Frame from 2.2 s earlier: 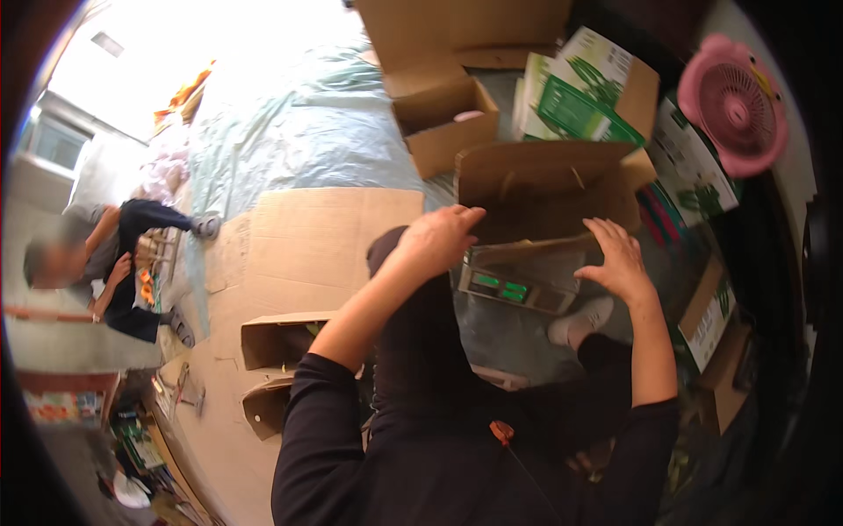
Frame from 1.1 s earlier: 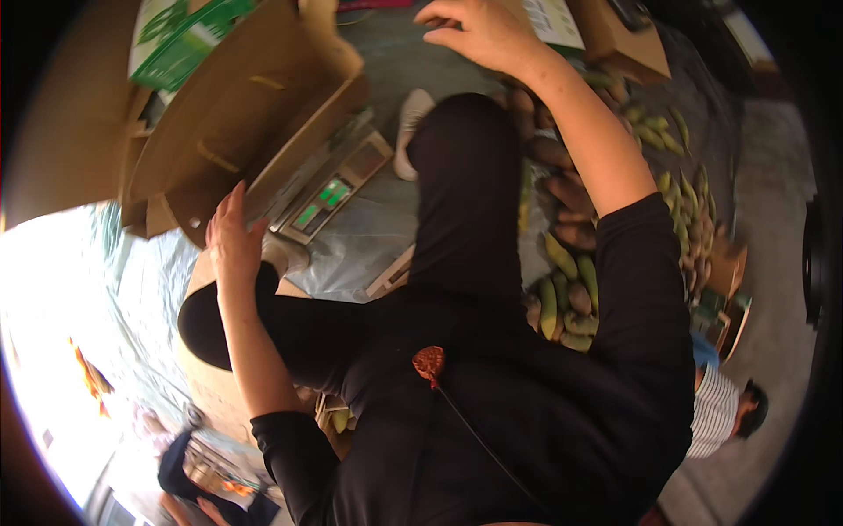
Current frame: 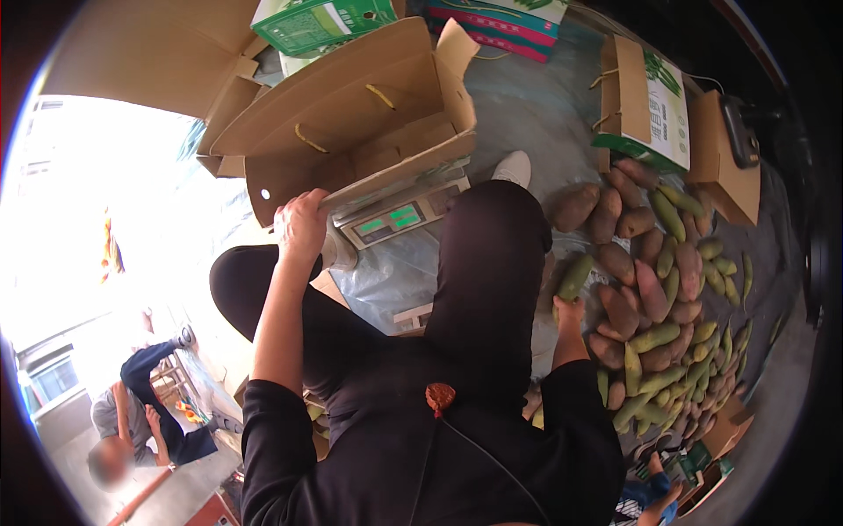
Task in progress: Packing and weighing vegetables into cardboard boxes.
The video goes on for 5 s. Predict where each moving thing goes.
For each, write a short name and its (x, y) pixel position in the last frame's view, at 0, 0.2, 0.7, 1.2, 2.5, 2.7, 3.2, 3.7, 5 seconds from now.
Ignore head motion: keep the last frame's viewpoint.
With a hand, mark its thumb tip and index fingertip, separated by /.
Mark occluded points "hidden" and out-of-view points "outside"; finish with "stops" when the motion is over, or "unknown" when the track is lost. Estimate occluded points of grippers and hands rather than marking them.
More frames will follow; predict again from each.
thick green radish: (574, 279) (577, 276) (588, 220) (394, 96) hidden hidden hidden (380, 182) (380, 182)
large brown sweet potato: (530, 272) (530, 272) (530, 272) (530, 272) (530, 272) (530, 272) (534, 262) (568, 246) (354, 162)
left hand: (324, 207)/(325, 198) (327, 206)/(331, 198) (334, 205)/(338, 199) (324, 214)/(333, 207) (316, 211)/(315, 201) (314, 212)/(312, 201) (311, 212)/(311, 201) (324, 216)/(327, 209) (328, 213)/(333, 216)
right hand: (554, 296)/(573, 293) (557, 291)/(572, 290) (580, 263)/(589, 245) (461, 137)/(437, 80) (567, 246)/(576, 241) (528, 293)/(545, 290) (520, 274)/(552, 273) (558, 250)/(580, 234) (347, 181)/(335, 154)

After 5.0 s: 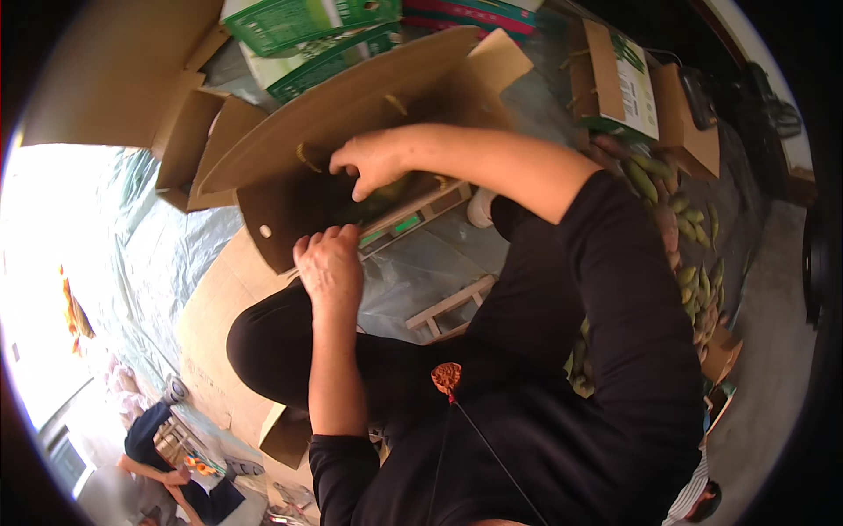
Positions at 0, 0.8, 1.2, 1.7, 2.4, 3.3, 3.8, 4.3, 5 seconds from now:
cardboard box with yellow rope handles: (362, 138) (344, 160) (351, 157) (348, 154) (365, 146) (354, 139) (349, 149) (336, 134) (337, 139)
tapered reddish sweet potato: (622, 270) (622, 270) (621, 267) (611, 266) (620, 200) (413, 164) hidden hidden hidden
left hand: (345, 239)/(350, 240) (311, 248)/(310, 234) (311, 242)/(308, 232) (314, 244)/(311, 231) (338, 241)/(342, 233) (337, 234)/(337, 224) (322, 235)/(316, 225) (315, 228)/(303, 212) (309, 235)/(301, 222)
right hand: (361, 199)/(336, 170) (601, 252)/(603, 255) (611, 286)/(628, 269) (597, 289)/(617, 271) (619, 231)/(627, 203) (441, 162)/(430, 134) (513, 121)/(504, 85) (561, 296)/(563, 287) (622, 310)/(624, 298)

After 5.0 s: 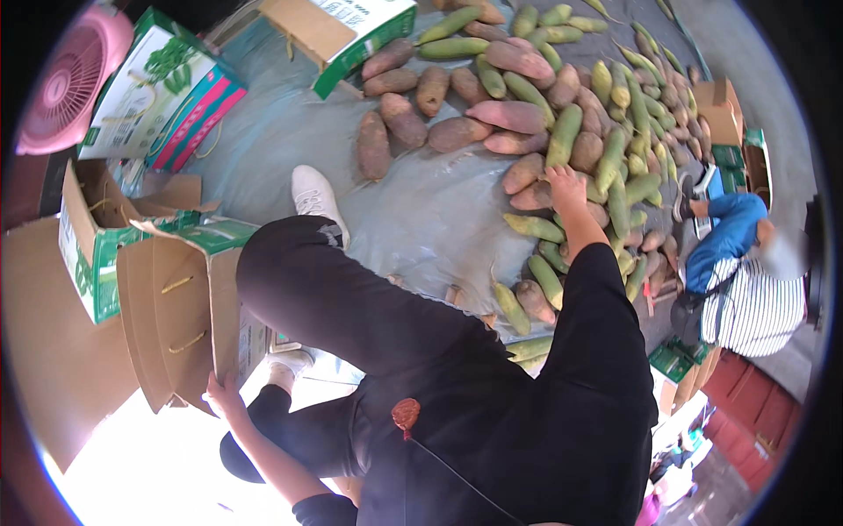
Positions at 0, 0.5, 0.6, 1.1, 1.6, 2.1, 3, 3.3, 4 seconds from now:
plump light green radish: (564, 135) (563, 139) (560, 142) (260, 117) (187, 316) hidden hidden hidden hidden
left hand: (228, 378)/(220, 373) (237, 374)/(231, 367) (238, 375)/(232, 368) (236, 372)/(237, 367) (234, 372)/(237, 366) (232, 372)/(228, 368) (223, 373)/(215, 367) stops
right hand: (557, 182)/(550, 167) (564, 172)/(565, 151) (557, 155)/(559, 135) (250, 107)/(231, 68) (182, 324)/(165, 322) (209, 223)/(178, 206) (554, 301)/(560, 279) (547, 307)/(562, 297) (540, 297)/(558, 281)

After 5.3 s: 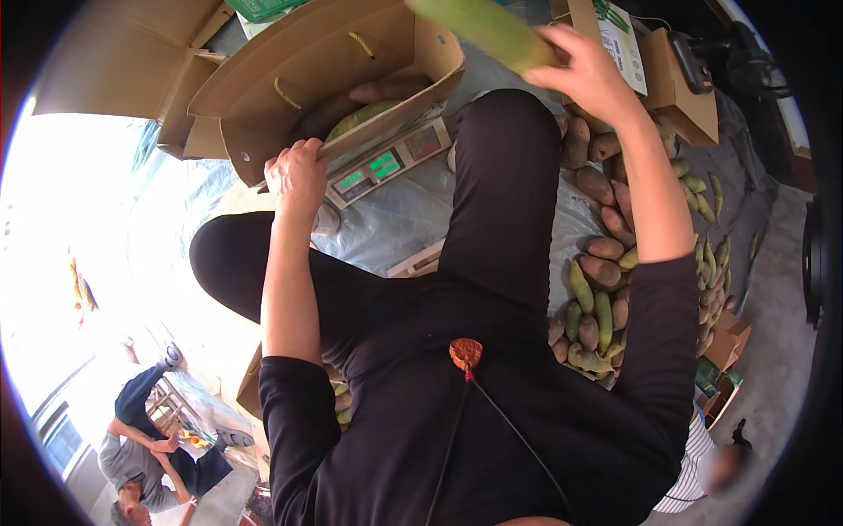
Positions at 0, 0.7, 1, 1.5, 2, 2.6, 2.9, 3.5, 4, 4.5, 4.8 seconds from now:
slender green radish: (485, 29) (335, 103) stops
green radish with long root: (524, 326) (524, 326) (524, 326) (524, 326) (519, 330) (544, 291) (556, 268) (541, 9) (373, 95) stops
left hand: (322, 159)/(319, 149) (321, 161)/(315, 143) (322, 159)/(315, 135) (316, 159)/(308, 128) (308, 169)/(303, 126) (299, 185)/(283, 145) (319, 179)/(301, 137) (327, 189)/(301, 142) (330, 192)/(303, 145) (317, 185)/(290, 139) (305, 192)/(279, 149)
right hand: (534, 74)/(529, 40) (499, 61)/(500, 32) (588, 219)/(591, 208) (544, 310)/(548, 308) (516, 310)/(521, 303) (508, 312)/(516, 304) (558, 268)/(567, 260) (570, 18)/outside (380, 40)/(376, 3) (577, 223)/(579, 214) (552, 291)/(552, 291)

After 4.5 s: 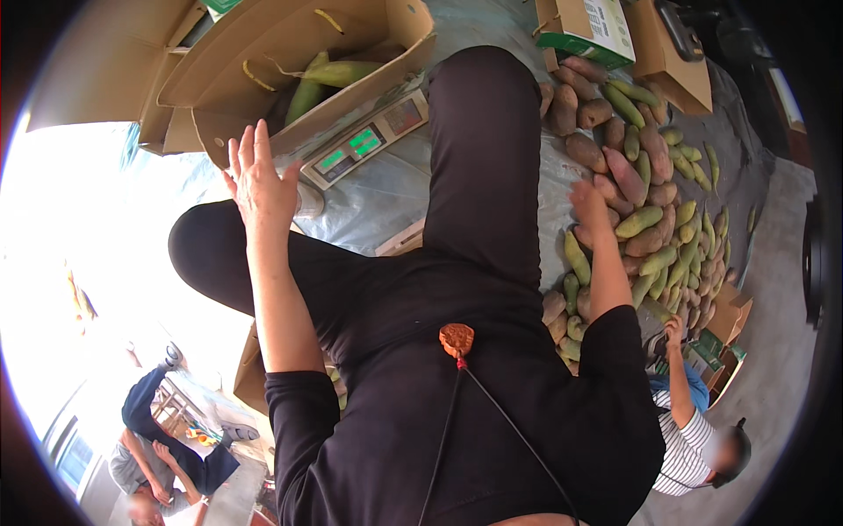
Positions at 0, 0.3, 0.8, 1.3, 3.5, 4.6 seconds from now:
pinkish brown sweet potato: (552, 308) (552, 308) (552, 308) (552, 308) (521, 314) (358, 20)
left hand: (295, 163)/(264, 120) (284, 172)/(254, 131) (280, 167)/(256, 126) (279, 161)/(257, 122) (274, 170)/(256, 127) (300, 172)/(271, 128)
right hand: (572, 194)/(574, 184) (549, 265)/(549, 265) (544, 273)/(545, 273) (563, 318)/(563, 318) (520, 308)/(523, 292) (372, 19)/outside

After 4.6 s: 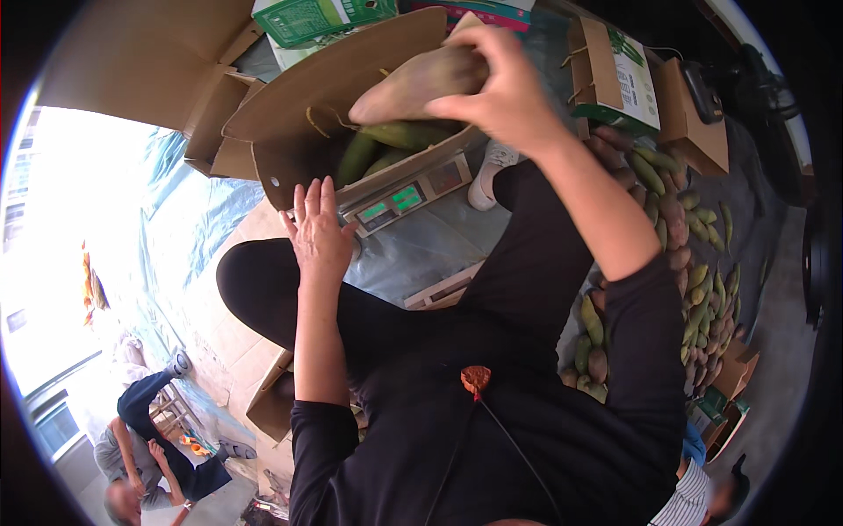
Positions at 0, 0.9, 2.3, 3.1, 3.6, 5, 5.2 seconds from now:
cardboard box with yellow rope handles: (362, 118) (362, 118) (345, 117) (249, 328) (263, 351) stops
pinkish brown sweet potato: (415, 85) (211, 373) stops
left hand: (348, 225)/(325, 179) (317, 209)/(295, 174) (265, 194)/(270, 201) (237, 379)/(237, 386) (249, 392)/(245, 395) (310, 384)/(298, 372) (309, 381)/(295, 370)
right hand: (440, 101)/(456, 48) (521, 73)/(520, 61) (446, 56)/(447, 45) (267, 276)/(269, 261) (244, 223)/(243, 214) (426, 159)/(418, 144) (415, 164)/(408, 150)

